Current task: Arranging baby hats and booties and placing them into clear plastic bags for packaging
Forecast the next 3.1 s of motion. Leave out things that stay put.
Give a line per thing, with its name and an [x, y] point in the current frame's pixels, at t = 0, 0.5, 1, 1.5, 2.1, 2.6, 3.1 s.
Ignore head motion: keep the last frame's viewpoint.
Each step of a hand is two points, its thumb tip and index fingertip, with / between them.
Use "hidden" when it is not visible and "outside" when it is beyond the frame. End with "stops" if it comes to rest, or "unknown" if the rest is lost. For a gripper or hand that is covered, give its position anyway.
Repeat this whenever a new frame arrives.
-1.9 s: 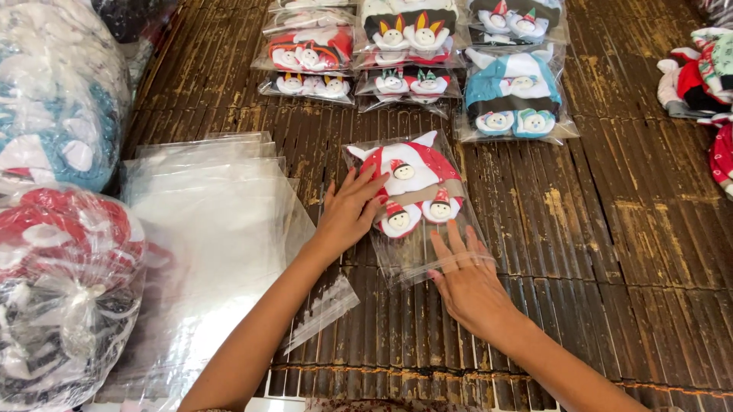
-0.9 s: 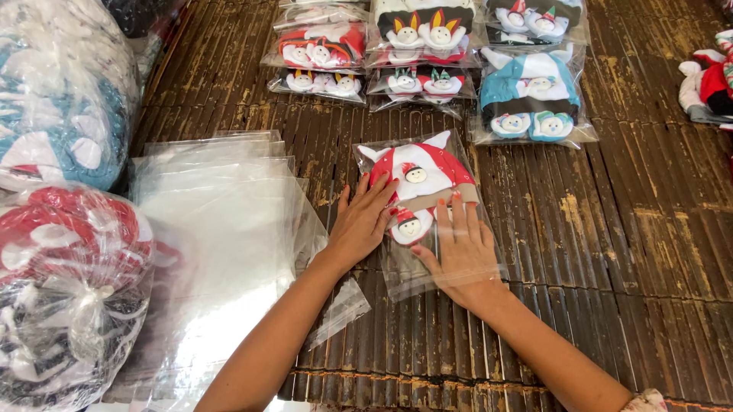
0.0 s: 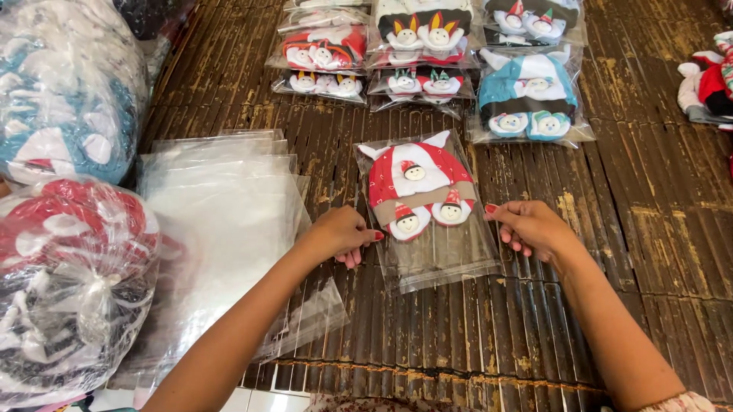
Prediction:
red and white hat and booties set in clear bag: [423, 197] [422, 196] [432, 181] [426, 192] [427, 189] [504, 121] [539, 76]
left hand: [373, 237]/[365, 248] [374, 243]/[370, 239] [372, 219]/[371, 215] [377, 243]/[373, 233] [393, 213]/[377, 187] [442, 169]/[442, 130] [506, 107]/[504, 86]
right hand: [495, 212]/[493, 219] [498, 217]/[494, 219] [510, 193]/[503, 191] [497, 225]/[490, 225] [484, 200]/[494, 182] [558, 174]/[554, 150] [588, 125]/[584, 104]

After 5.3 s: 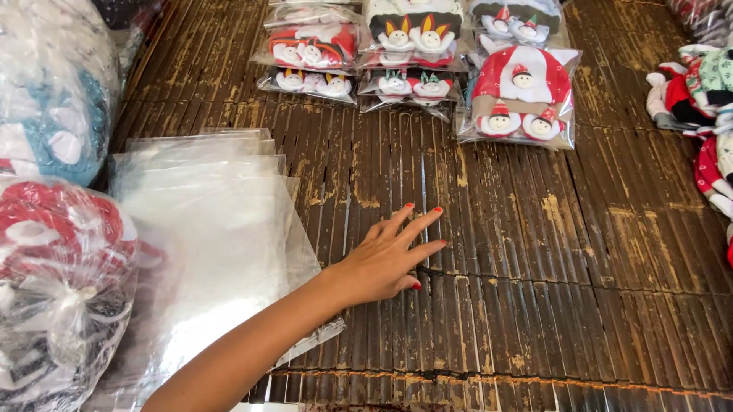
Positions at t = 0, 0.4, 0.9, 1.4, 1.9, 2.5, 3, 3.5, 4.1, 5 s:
green snowflake baby hat with white ears: hidden hidden [635, 219] [654, 198] [657, 189] [446, 238] [436, 236] [430, 234] [428, 230] [428, 219]
green baby bootie with bear face: hidden hidden [641, 207] [623, 195] [629, 188] [418, 239] [408, 233] [406, 237] [405, 232] [400, 226]
green baby bootie with bear face: hidden hidden [698, 196] [703, 193] [687, 174] [471, 234] [458, 227] [453, 233] [451, 231] [497, 211]
left hand: [413, 278]/[436, 242] [411, 280]/[437, 245] [416, 287]/[444, 250] [413, 290]/[440, 251] [425, 288]/[441, 251] [422, 228]/[401, 217] [414, 203]/[403, 198] [409, 211]/[407, 194] [401, 215]/[389, 173] [395, 211]/[386, 167]

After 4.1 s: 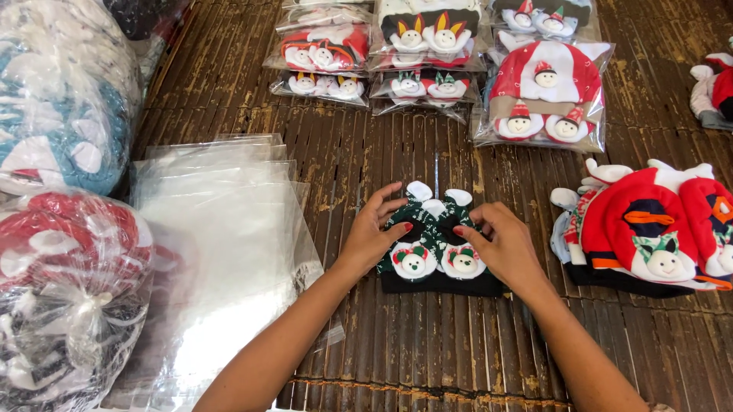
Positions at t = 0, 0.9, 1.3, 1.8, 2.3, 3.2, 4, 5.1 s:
green baby bootie with bear face: [412, 245] [406, 240] [432, 220] [474, 220] [422, 286] [419, 288] [413, 292] [415, 295]
green baby bootie with bear face: [460, 245] [509, 226] [509, 226] [509, 226] [509, 226] [509, 226] [509, 226] [510, 213]
left hand: [409, 226]/[398, 184] [403, 223]/[395, 178] [405, 204]/[398, 184] [421, 281]/[421, 272] [408, 262]/[416, 261] [415, 269]/[422, 261] [402, 270]/[424, 261] [441, 276]/[446, 259]
right hand: [460, 231]/[468, 221] [418, 266]/[413, 236] [464, 214]/[452, 216] [499, 203]/[498, 203] [420, 315]/[420, 296] [443, 299]/[434, 273] [423, 307]/[426, 286] [514, 247]/[513, 214]

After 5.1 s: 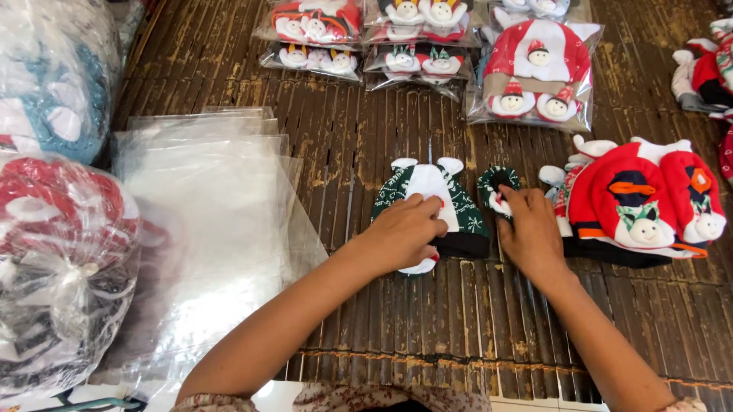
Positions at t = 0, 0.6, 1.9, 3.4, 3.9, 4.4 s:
green baby bootie with bear face: [499, 190] [432, 267] [458, 255] [456, 249] stops
left hand: [432, 253]/[437, 236] [433, 220]/[431, 219] [432, 274]/[444, 234] [444, 245]/[448, 238] [438, 251]/[448, 239] [436, 237]/[450, 222]
right hand: [503, 224]/[502, 191] [442, 284]/[420, 265] [469, 274]/[471, 243] [479, 249]/[476, 240] [472, 255]/[473, 243] [475, 249]/[477, 240]

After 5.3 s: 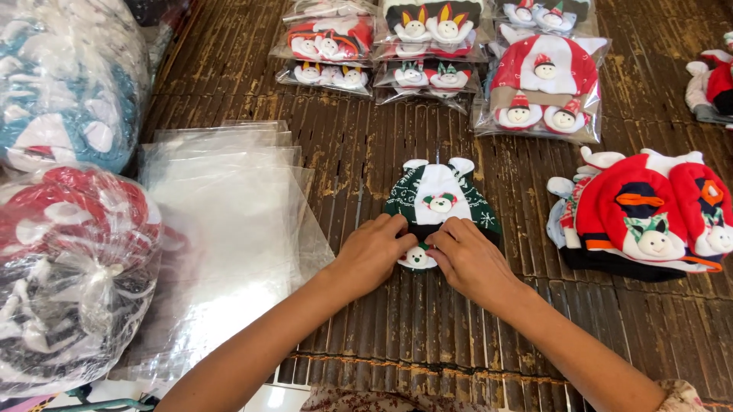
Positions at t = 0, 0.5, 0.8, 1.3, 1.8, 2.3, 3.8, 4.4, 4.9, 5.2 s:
left hand: [397, 245]/[409, 245] [393, 246]/[404, 244] [396, 253]/[409, 245] [402, 259]/[404, 246] [402, 250]/[397, 249] [398, 247]/[395, 247] [411, 245]/[419, 235] [407, 233]/[414, 226] [389, 227]/[410, 219] [327, 227]/[338, 215]
right hand: [436, 249]/[434, 247] [434, 252]/[438, 245] [434, 260]/[435, 256] [436, 256]/[435, 245] [490, 238]/[483, 232] [483, 244]/[481, 241] [469, 248]/[457, 233] [476, 229]/[467, 223] [466, 232]/[461, 230] [467, 228]/[461, 226]

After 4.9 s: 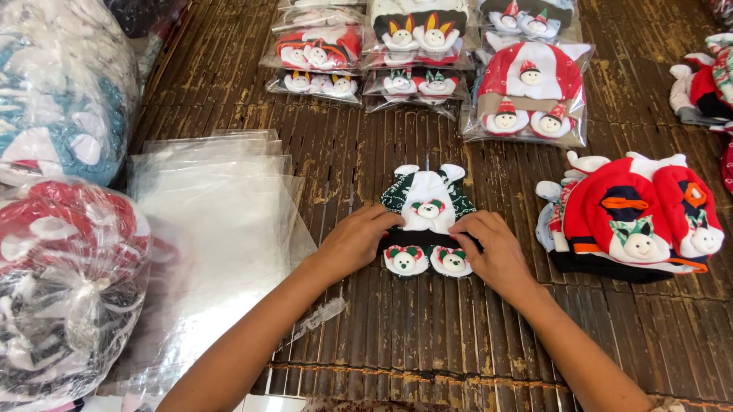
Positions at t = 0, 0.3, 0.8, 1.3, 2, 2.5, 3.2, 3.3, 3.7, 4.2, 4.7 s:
green snowflake baby hat with white ears: [427, 209] [427, 209] [423, 210] [433, 210] [433, 210] [428, 210] [447, 237] [464, 251] [447, 282] [445, 272] [451, 273]
green baby bootie with bear face: [405, 259] [406, 259] [406, 259] [406, 259] [406, 259] [406, 259] [427, 298] [449, 318] [446, 347] [446, 335] [442, 333]
green baby bootie with bear face: [451, 261] [451, 260] [450, 261] [452, 261] [454, 260] [454, 260] [481, 296] [504, 313] [495, 329] [486, 326] [478, 322]
clear plastic bag: [231, 263] [231, 263] [257, 277] [346, 168] [407, 186] [418, 173] [402, 166] [403, 169] [407, 189] [401, 187] [398, 185]
left hand: [380, 232]/[401, 224] [319, 233]/[330, 221] [256, 229]/[252, 225] [391, 201]/[388, 152] [367, 182]/[371, 183] [402, 218]/[402, 215] [394, 197]/[409, 184] [395, 198]/[409, 190] [410, 255]/[414, 248] [419, 239]/[435, 225] [438, 235]/[452, 225]
right hand: [457, 235]/[452, 233] [458, 231]/[452, 229] [457, 234]/[453, 227] [420, 231]/[412, 230] [486, 194]/[487, 202] [433, 211]/[461, 200] [453, 248]/[470, 211] [473, 263]/[491, 220] [467, 288]/[465, 245] [430, 281]/[415, 247] [419, 278]/[425, 259]

